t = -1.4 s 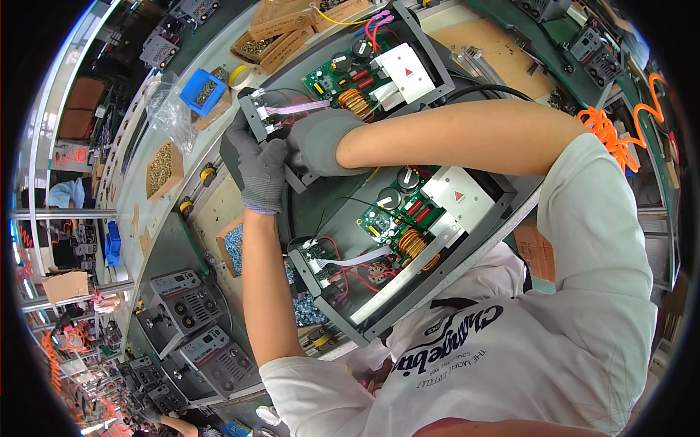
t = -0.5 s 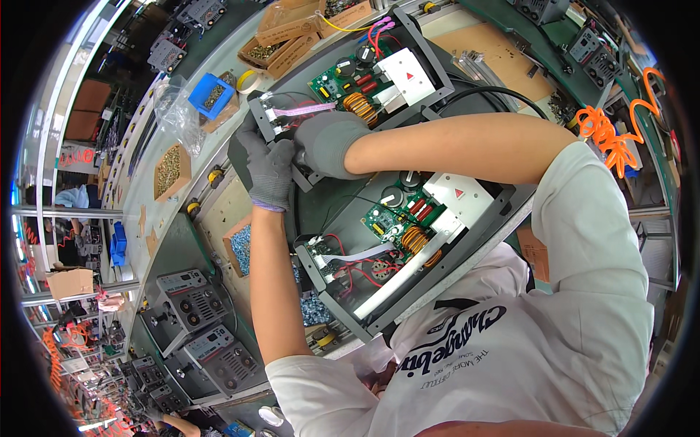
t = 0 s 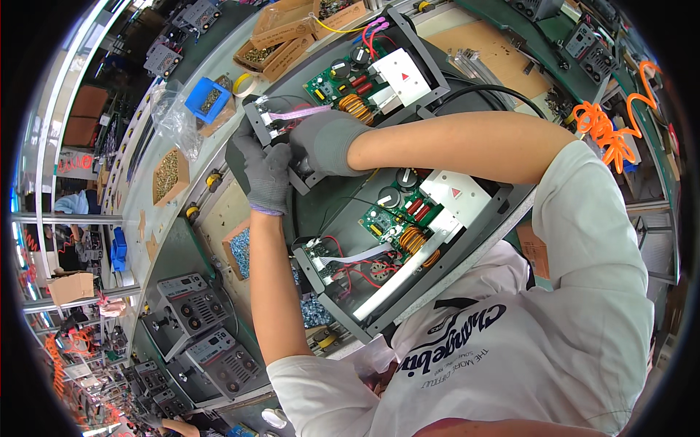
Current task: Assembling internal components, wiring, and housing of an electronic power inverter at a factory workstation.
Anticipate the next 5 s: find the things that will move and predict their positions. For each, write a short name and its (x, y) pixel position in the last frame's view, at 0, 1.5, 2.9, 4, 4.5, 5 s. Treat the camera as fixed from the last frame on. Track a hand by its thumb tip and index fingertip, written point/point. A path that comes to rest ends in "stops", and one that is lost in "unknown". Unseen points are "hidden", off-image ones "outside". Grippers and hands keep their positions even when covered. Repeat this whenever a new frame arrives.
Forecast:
red pneumatic screwdriver: hidden hidden hidden (553, 227) (558, 177) (629, 174)
open grey inverter chassis: (350, 98) (348, 98) (337, 87) (329, 94) stops
left hand: (284, 144)/(251, 114) (284, 144)/(255, 115) (262, 248)/(258, 246) (237, 250)/(240, 246) (223, 252)/(230, 251) (214, 216)/(222, 217)
right hand: (306, 162)/(307, 152) (305, 166)/(314, 158) (281, 121)/(283, 115) (540, 192)/(529, 186) (545, 186)/(558, 177) (626, 167)/(627, 146)

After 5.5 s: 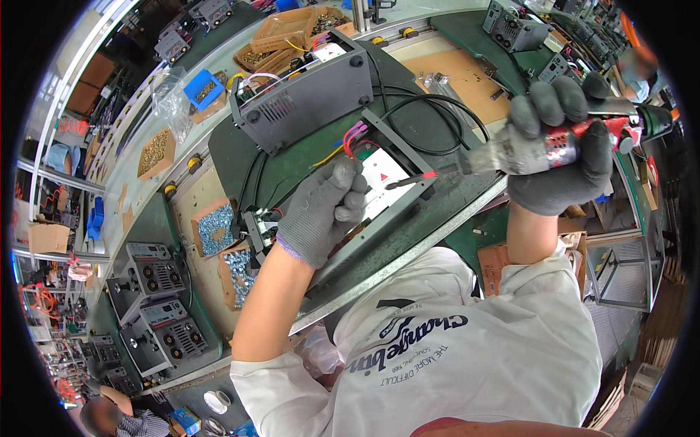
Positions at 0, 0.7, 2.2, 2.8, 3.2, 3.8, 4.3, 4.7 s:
red pneumatic screwdriver: (558, 144) (524, 132) (425, 131) (348, 131) (339, 119) (343, 74) (462, 64) (449, 85)
left hand: (345, 159)/(362, 172) (337, 150)/(354, 180) (350, 223)/(336, 235) (351, 225)/(335, 238) (330, 190)/(333, 211) (322, 160)/(335, 154) (301, 147)/(326, 160) (290, 146)/(321, 165)
right hand: (606, 145)/(599, 84) (567, 133)/(565, 64) (457, 107)/(407, 33) (313, 162)/(321, 107) (306, 151)/(317, 101) (311, 134)/(287, 53) (499, 33)/outside (494, 74)/(462, 7)

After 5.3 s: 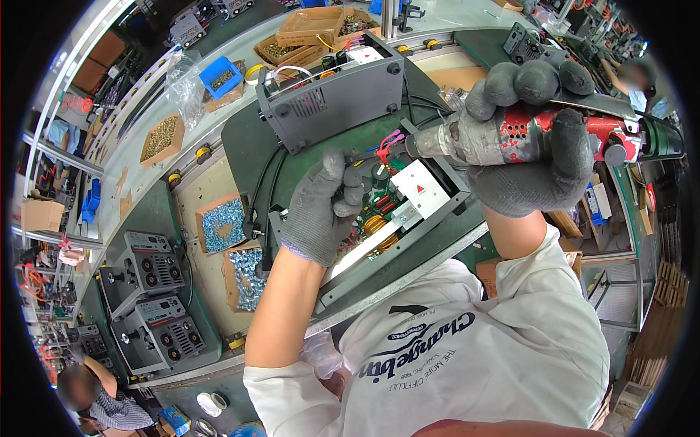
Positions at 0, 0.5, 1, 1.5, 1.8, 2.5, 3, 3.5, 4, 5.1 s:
red pneumatic screwdriver: (530, 135) (519, 134) (499, 131) (470, 113) (481, 105) (485, 34) (473, 42) (507, 43) (493, 33) outside
left hand: (327, 145)/(356, 156) (313, 146)/(342, 159) (338, 166)/(353, 155) (329, 163)/(341, 151) (333, 156)/(347, 153) (336, 155)/(355, 165) (335, 154)/(350, 170) (291, 73)/(292, 88) (334, 74)/(315, 88) (339, 81)/(322, 97)
right hand: (572, 141)/(576, 80) (535, 117)/(497, 49) (464, 130)/(455, 88) (412, 139)/(417, 86) (412, 148)/(418, 90) (520, 22)/outside (493, 25)/outside (534, 27)/(513, 2) (505, 12)/(485, 2) outside

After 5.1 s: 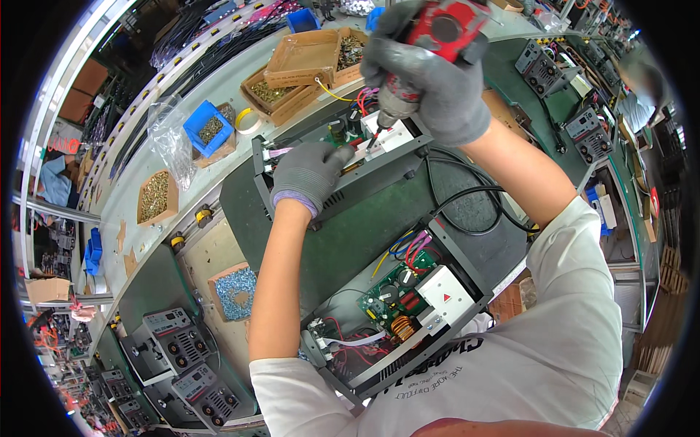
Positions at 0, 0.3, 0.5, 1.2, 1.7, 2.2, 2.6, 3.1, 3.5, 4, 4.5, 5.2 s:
red pneumatic screwdriver: (424, 55) (368, 51) (373, 47) (341, 43) (385, 29) (487, 54) (475, 64) (464, 71) (457, 70) (433, 38) (389, 30) (350, 35)
left hand: (349, 150)/(329, 166) (345, 147)/(327, 163) (347, 145)/(327, 162) (290, 136)/(294, 122) (296, 157)/(312, 154) (312, 165)/(325, 155) (314, 164)/(327, 157) (320, 165)/(332, 164) (308, 164)/(330, 160) (314, 163)/(323, 157) (318, 164)/(331, 159) (326, 165)/(338, 162)
right hand: (377, 51)/(379, 37) (324, 55)/(336, 55) (325, 61)/(333, 62) (310, 63)/(318, 55) outside (503, 2)/outside (495, 2)/outside (486, 5)/outside (476, 6)/(433, 17) (405, 2)/(400, 7) (340, 11)/(346, 15) (309, 37)/(318, 35)

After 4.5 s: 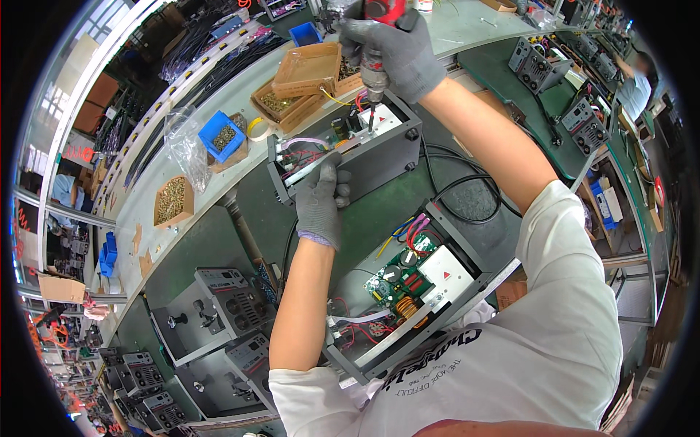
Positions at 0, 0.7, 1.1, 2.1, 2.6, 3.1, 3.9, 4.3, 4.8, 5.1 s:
red pneumatic screwdriver: (378, 44) (346, 51) (355, 51) (488, 88) (552, 162) (553, 219) (397, 311) (447, 278) (447, 290) (445, 290)
open grey inverter chassis: (402, 293) (402, 293) (402, 293) (402, 293) (402, 293) (402, 293) (402, 293) (406, 299) (403, 308) (400, 306)
left hand: (327, 162)/(339, 158) (334, 163)/(345, 161) (336, 164)/(346, 162) (266, 256)/(263, 253) (268, 260)/(261, 259) (247, 243)/(243, 245) (377, 325)/(365, 299) (400, 377)/(313, 350) (401, 377)/(311, 341) (404, 382)/(317, 343)
right hand: (337, 31)/(342, 34) (313, 54)/(321, 52) (323, 55)/(326, 48) (486, 61)/(460, 34) (578, 149)/(562, 96) (585, 213)/(579, 161) (416, 334)/(406, 291) (478, 284)/(451, 255) (479, 281)/(442, 261) (478, 286)/(431, 261)

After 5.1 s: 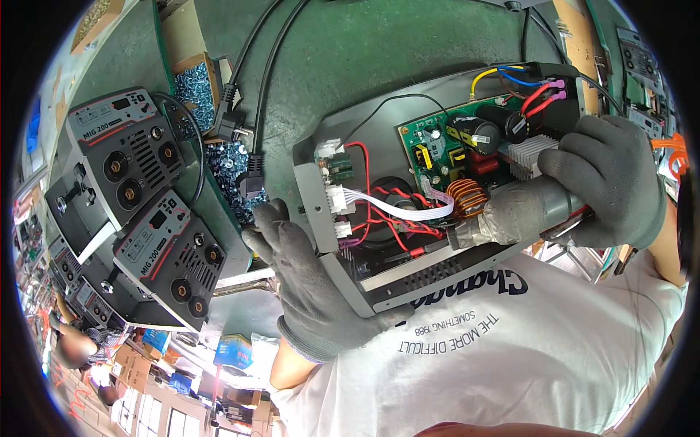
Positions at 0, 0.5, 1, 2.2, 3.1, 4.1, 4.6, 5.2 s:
red pneumatic screwdriver: (530, 208) (522, 205) (523, 203) (588, 18) (541, 29) (537, 15) (636, 139) (608, 216)
open grey inverter chassis: (437, 188) (439, 187) (441, 174) (462, 174) (462, 174) (462, 174) (462, 174) (456, 153)
left hand: (416, 323)/(283, 245) (420, 318)/(297, 218) (406, 291)/(351, 254) (315, 11)/outside (401, 7)/outside outside (213, 30)/(185, 26) (274, 139)/(266, 110)
right hand: (564, 226)/(546, 157) (548, 218)/(532, 157) (565, 204)/(542, 160) unknown

